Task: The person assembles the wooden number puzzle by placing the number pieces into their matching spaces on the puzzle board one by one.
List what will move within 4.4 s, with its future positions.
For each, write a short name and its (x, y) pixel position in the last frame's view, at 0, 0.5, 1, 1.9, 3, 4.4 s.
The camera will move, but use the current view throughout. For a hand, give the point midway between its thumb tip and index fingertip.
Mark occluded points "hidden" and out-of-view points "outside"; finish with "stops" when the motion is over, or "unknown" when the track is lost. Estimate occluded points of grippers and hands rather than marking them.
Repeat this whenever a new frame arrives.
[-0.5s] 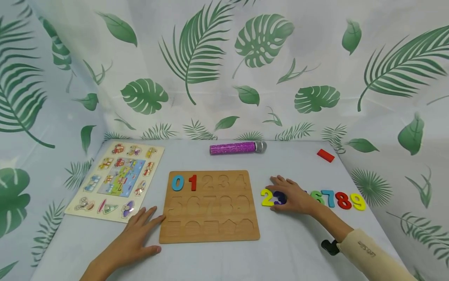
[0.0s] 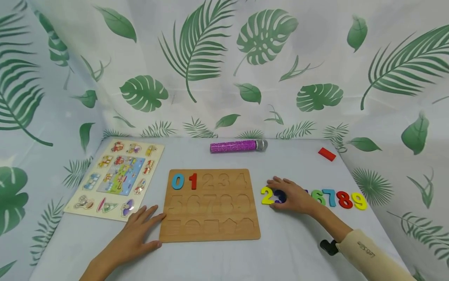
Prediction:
yellow number 2 piece: (267, 196) (258, 188) (229, 178) (208, 181) stops
right hand: (275, 195) (266, 187) (239, 177) (216, 179) (229, 178) (286, 197)

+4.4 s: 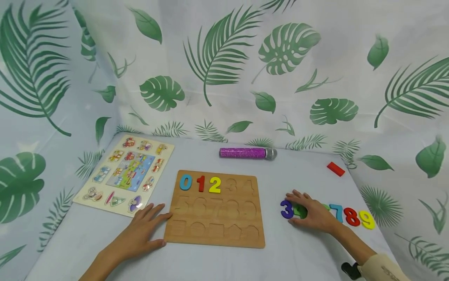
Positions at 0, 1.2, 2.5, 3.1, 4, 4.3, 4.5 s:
purple number 3 piece: (287, 209) (239, 183) (231, 185) stops
right hand: (293, 207) (248, 183) (239, 184) (239, 184) unknown

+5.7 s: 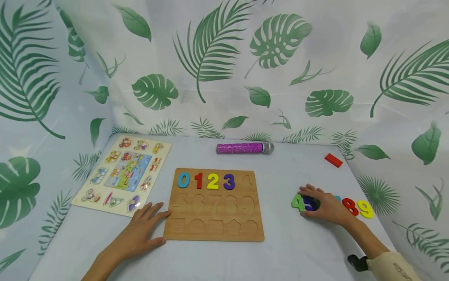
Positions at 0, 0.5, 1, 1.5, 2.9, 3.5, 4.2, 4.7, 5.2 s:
green number 4 piece: (298, 203) (292, 197) (268, 183) (250, 182) (246, 182) stops
purple number 5 piece: (309, 204) (309, 204) (309, 204) (309, 204) (309, 204) (309, 204) (309, 204) (309, 202) (286, 189)
right hand: (306, 201) (301, 195) (277, 182) (258, 181) (255, 181) (296, 187) (320, 202) (318, 201) (296, 190)

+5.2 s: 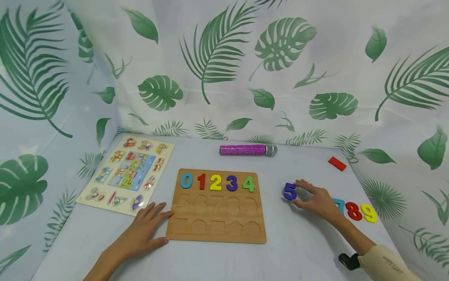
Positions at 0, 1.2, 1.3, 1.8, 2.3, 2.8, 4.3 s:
purple number 5 piece: (290, 191) (186, 199) (186, 201) stops
right hand: (299, 192) (197, 197) (196, 198) (195, 201) (194, 200) (195, 200) (335, 205)

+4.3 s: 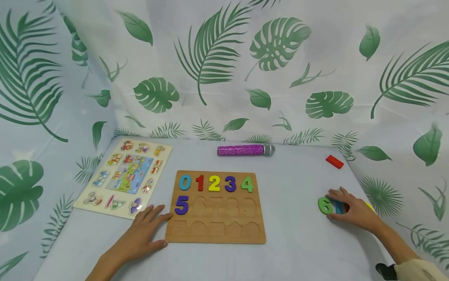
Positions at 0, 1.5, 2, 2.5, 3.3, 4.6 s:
green number 6 piece: (326, 205) (273, 192) (228, 192) (204, 200) (199, 204) (199, 205)
right hand: (333, 203) (282, 191) (237, 192) (214, 199) (209, 203) (209, 202)

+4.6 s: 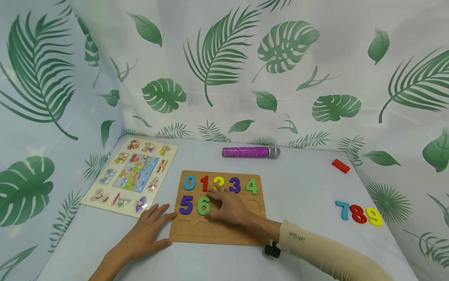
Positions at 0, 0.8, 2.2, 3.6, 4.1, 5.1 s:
light blue number 7 piece: (344, 209) (344, 209) (343, 207) (245, 192) (223, 203) (221, 204)
right hand: (213, 203) (291, 182) (352, 209) (254, 193) (232, 202) (229, 204)

